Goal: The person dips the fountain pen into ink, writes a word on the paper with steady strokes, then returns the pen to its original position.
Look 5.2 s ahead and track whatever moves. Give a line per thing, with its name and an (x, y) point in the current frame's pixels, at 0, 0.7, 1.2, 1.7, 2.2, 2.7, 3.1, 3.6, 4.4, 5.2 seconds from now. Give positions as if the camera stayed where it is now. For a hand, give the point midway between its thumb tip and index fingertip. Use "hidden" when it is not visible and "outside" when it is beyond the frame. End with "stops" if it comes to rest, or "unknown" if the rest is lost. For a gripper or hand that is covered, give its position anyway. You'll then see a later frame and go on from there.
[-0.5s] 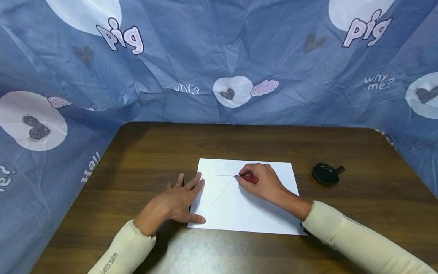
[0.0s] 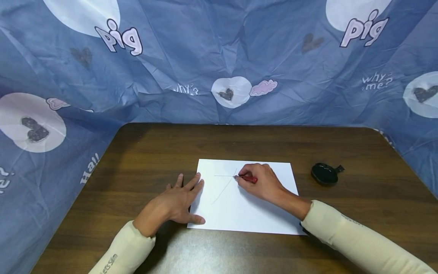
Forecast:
red fountain pen: (246, 178) (246, 179) (247, 180) (250, 182) (254, 186) (258, 189) (262, 192) (266, 196) (277, 203) (278, 204)
right hand: (234, 177) (234, 177) (235, 178) (237, 180) (240, 183) (244, 187) (247, 190) (250, 194) (259, 200) (261, 201)

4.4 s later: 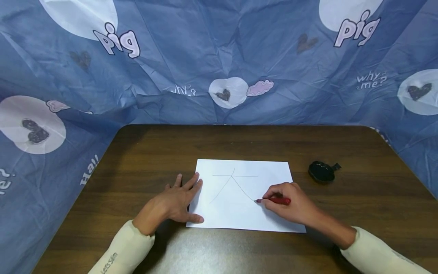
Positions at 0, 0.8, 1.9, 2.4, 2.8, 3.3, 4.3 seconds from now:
red fountain pen: (274, 201) (275, 202) (298, 183) (313, 182) (326, 179) (340, 170) (348, 176)
right hand: (257, 198) (258, 199) (281, 176) (297, 175) (309, 172) (326, 166) (333, 172)

